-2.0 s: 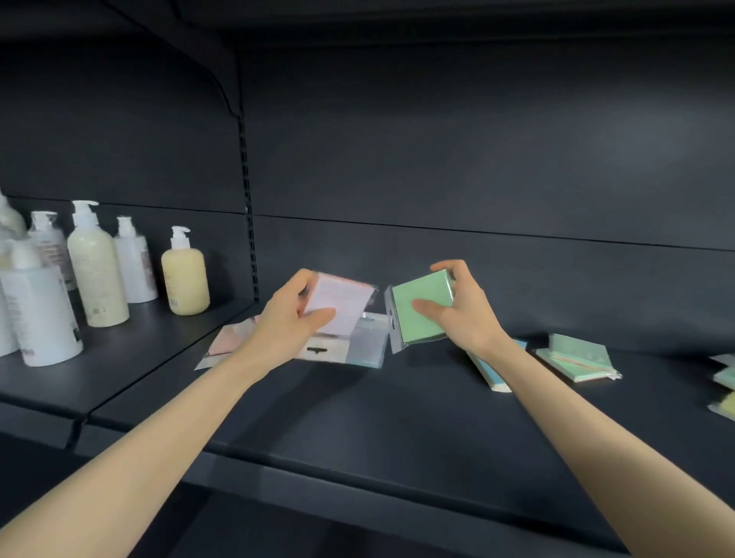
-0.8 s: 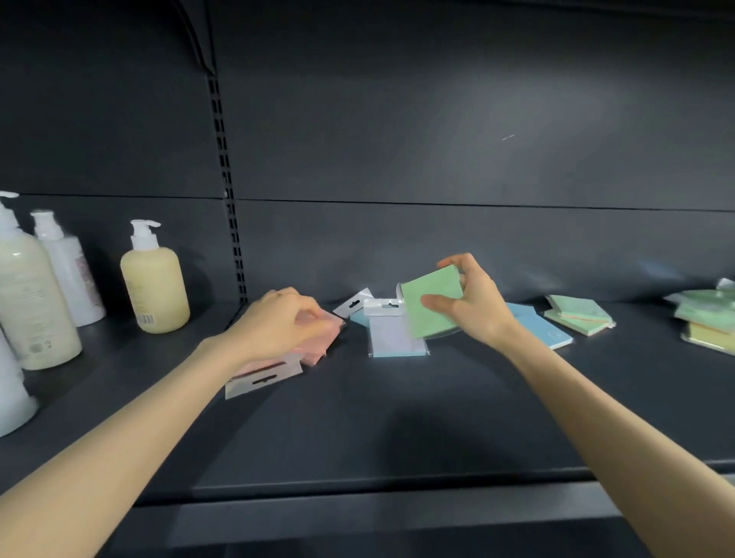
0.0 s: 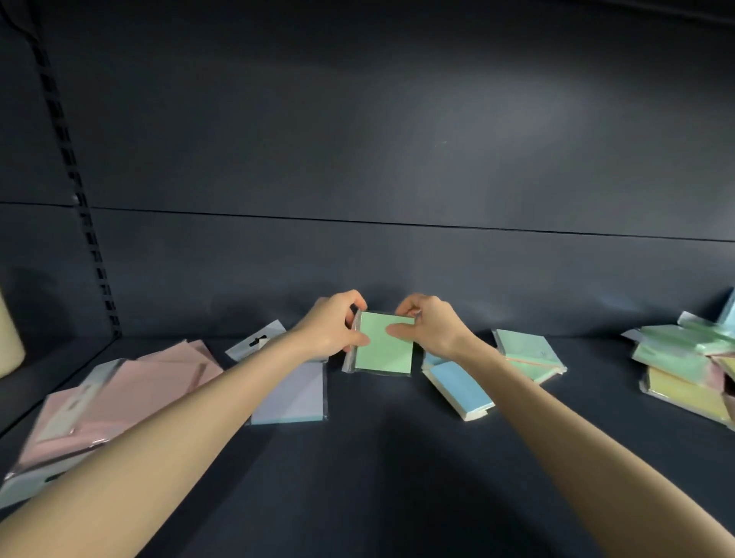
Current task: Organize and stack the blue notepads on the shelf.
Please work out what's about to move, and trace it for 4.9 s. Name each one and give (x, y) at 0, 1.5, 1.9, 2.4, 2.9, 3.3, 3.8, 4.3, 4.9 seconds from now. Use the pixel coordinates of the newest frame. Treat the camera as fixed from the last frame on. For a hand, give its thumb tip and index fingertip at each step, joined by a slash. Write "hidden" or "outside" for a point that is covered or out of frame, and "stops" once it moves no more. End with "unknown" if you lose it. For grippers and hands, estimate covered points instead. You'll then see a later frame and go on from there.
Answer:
green notepad with hang tab: (385, 343) (363, 353) stops
small yellow notepad: hidden outside outside outside outside (702, 444) (664, 427) (636, 408) (577, 340)
small yellow notepad: (686, 394) (686, 394) (686, 394) (686, 394) (686, 392) (700, 395) (703, 396) (734, 376) (708, 347)
left hand: (370, 339)/(366, 310) outside outside outside outside outside/(716, 425) (734, 440)/(687, 407) (703, 420)/(679, 388) (628, 337)/(609, 314)
right hand: (387, 324)/(397, 316) outside outside outside (725, 404)/(682, 366) (728, 410)/(689, 382) (713, 406)/(662, 363) (705, 373)/(707, 343) (678, 334)/(663, 314)

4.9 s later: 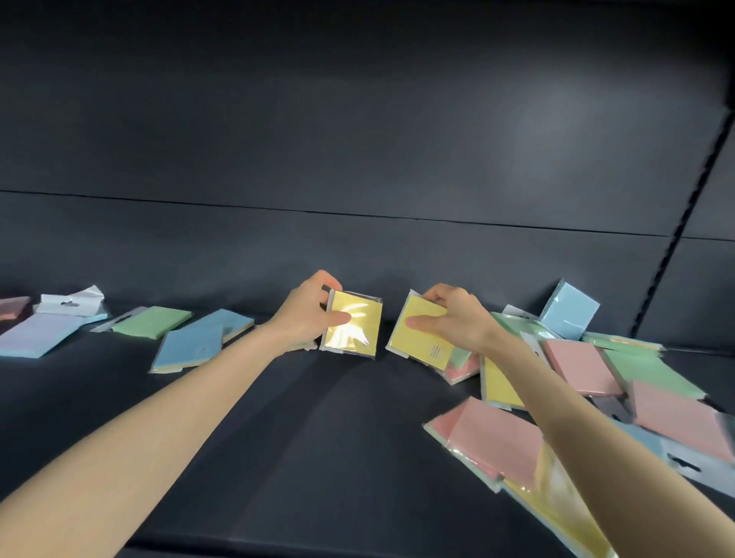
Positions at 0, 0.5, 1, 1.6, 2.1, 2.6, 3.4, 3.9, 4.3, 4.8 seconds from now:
small yellow notepad: (423, 331) (398, 327) (360, 343) (367, 346) stops
green notepad with hang tab: (471, 325) (471, 325) (471, 325) (471, 325) (475, 326) (481, 328) (471, 314) (447, 297) (305, 328) (65, 384)
green notepad with hang tab: hidden hidden (507, 324) (507, 324) (524, 323) (525, 328) (526, 322) (523, 300) (393, 313) (160, 371)
left hand: (348, 316)/(341, 293) (359, 318)/(351, 295) (334, 306)/(336, 299) (445, 323)/(440, 308) (485, 321)/(445, 321) (491, 328)/(454, 330) (479, 326)/(446, 282) (443, 291)/(438, 275) (291, 305)/(295, 293) (50, 347)/(65, 333)
right hand: (404, 317)/(419, 300) (387, 314)/(399, 297) (349, 333)/(356, 319) (486, 330)/(490, 308) (518, 329)/(521, 323) (514, 330)/(516, 309) (515, 328)/(529, 276) (512, 285)/(518, 267) (393, 279)/(395, 263) (196, 320)/(209, 305)

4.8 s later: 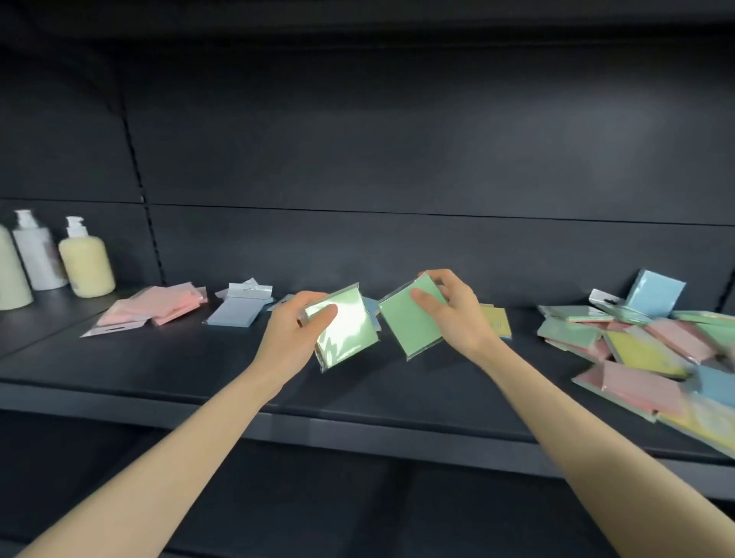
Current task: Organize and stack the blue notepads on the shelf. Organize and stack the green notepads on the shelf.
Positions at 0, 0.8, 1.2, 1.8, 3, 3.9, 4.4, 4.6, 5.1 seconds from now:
green notepad with hang tab: (342, 327) (349, 283) (326, 279) (250, 279) (282, 312) hidden hidden hidden hidden
green notepad with hang tab: (415, 315) (410, 293) (385, 270) (303, 289) (300, 303) (291, 315) stops
left hand: (332, 303)/(335, 294) (341, 266)/(345, 263) (320, 261)/(324, 260) (257, 269)/(250, 239) (277, 281)/(285, 275) (388, 280)/(401, 256) (626, 365)/(630, 324) (661, 361)/(660, 327) (658, 382)/(612, 351)
right hand: (413, 287)/(417, 278) (409, 268)/(420, 273) (388, 248)/(392, 254) (301, 283)/(310, 262) (297, 289)/(309, 272) (441, 296)/(454, 269) (709, 386)/(707, 351) outside/(731, 353) (677, 371)/(671, 349)

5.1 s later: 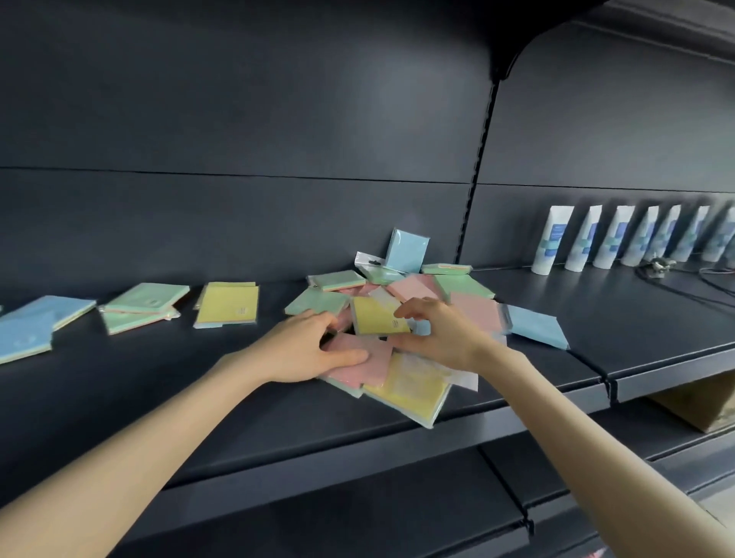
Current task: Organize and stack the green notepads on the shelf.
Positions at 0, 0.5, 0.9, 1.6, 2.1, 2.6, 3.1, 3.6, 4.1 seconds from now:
small bright pink notepad: hidden (353, 377) (351, 363) (287, 340) outside outside outside outside outside
pale pink notepad with hang tab: (362, 359) (365, 356) (372, 331) (347, 302) (109, 304) outside outside outside outside
left hand: (367, 352)/(343, 322) (370, 369)/(338, 336) (352, 358)/(327, 315) (267, 309)/(258, 311) outside outside outside outside outside
right hand: (389, 335)/(392, 311) (373, 359)/(370, 336) (376, 341)/(376, 320) (355, 292)/(361, 288) (138, 282)/(144, 279) outside outside outside outside

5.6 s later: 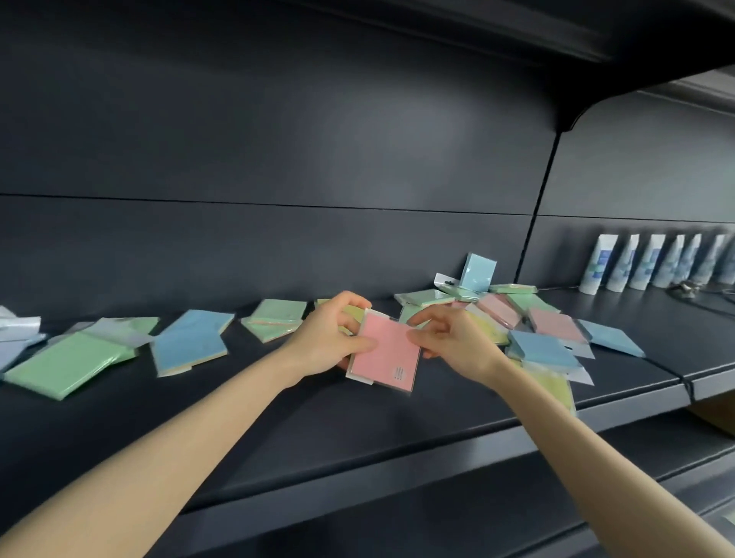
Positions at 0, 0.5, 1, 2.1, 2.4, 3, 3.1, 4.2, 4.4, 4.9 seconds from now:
small bright pink notepad: (385, 351) (399, 289) (390, 284) (394, 306) stops
small light green notepad: hidden (423, 318) (423, 318) (421, 321) (421, 316) (397, 304) (387, 304) (279, 350) (264, 343) (264, 343)
small light green notepad: (425, 298) (425, 298) (425, 298) (436, 294) (443, 285) (442, 277) (436, 275) (322, 320) (313, 323) (275, 360)
left hand: (375, 343)/(372, 310) (391, 281)/(388, 257) (385, 276)/(379, 261) (430, 312)/(389, 321) (423, 307)/(405, 307) (401, 285)/(396, 280) (393, 284)/(387, 279) (266, 329)/(263, 316) (247, 313)/(251, 308) (243, 323)/(248, 323)
right hand: (409, 331)/(407, 327) (415, 275)/(414, 272) (409, 275)/(404, 271) (429, 298)/(431, 286) (435, 287)/(440, 272) (433, 276)/(434, 263) (427, 272)/(429, 261) (319, 306)/(330, 294) (310, 312)/(321, 297) (279, 345)/(284, 325)

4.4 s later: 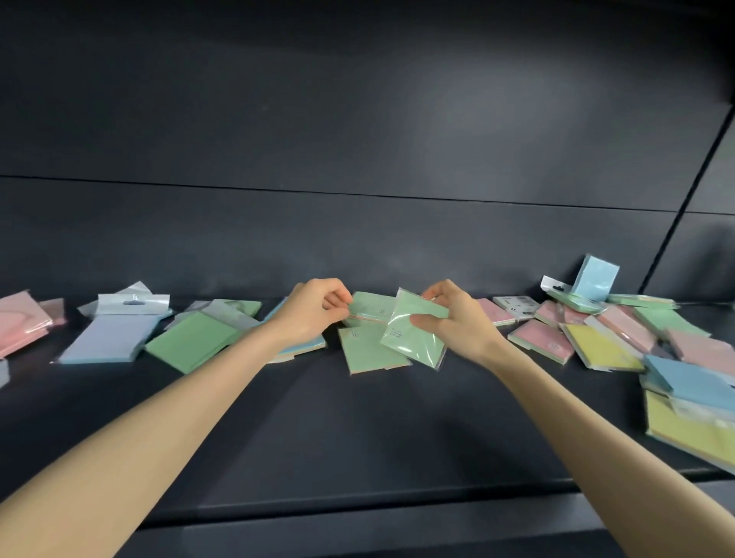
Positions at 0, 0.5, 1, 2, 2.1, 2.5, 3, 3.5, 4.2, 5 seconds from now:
small light green notepad: (416, 328) (375, 362) (384, 353) stops
small bright pink notepad: (542, 341) (542, 341) (542, 341) (528, 330) (521, 329) (512, 332) (509, 321) stops
small bright pink notepad: (551, 313) (551, 313) (557, 313) (566, 312) (561, 311) (574, 300) (543, 309) (520, 345) stops
small pink notepad with white printed back: (517, 305) (517, 305) (517, 305) (517, 305) (517, 305) (517, 305) (517, 305) (517, 305) (531, 306) (533, 279)
green notepad with hang tab: (577, 300) (577, 300) hidden hidden hidden hidden hidden hidden (592, 291) (609, 284)
left hand: (346, 309)/(349, 304) (344, 320)/(349, 321) (472, 314)/(476, 305) (537, 335)/(523, 309) (527, 333)/(516, 305) (515, 334)/(502, 310) (497, 307)/(489, 296) (508, 307)/(499, 297) (540, 318)/(522, 297) (528, 261)/(518, 280)
right hand: (411, 314)/(421, 299) (377, 346)/(381, 325) (525, 323)/(521, 306) (549, 313)/(533, 298) (548, 317)/(528, 302) (549, 298)/(548, 288) (520, 285)/(529, 280) (531, 295)/(525, 287) (558, 305)/(551, 288) (561, 302)/(566, 273)

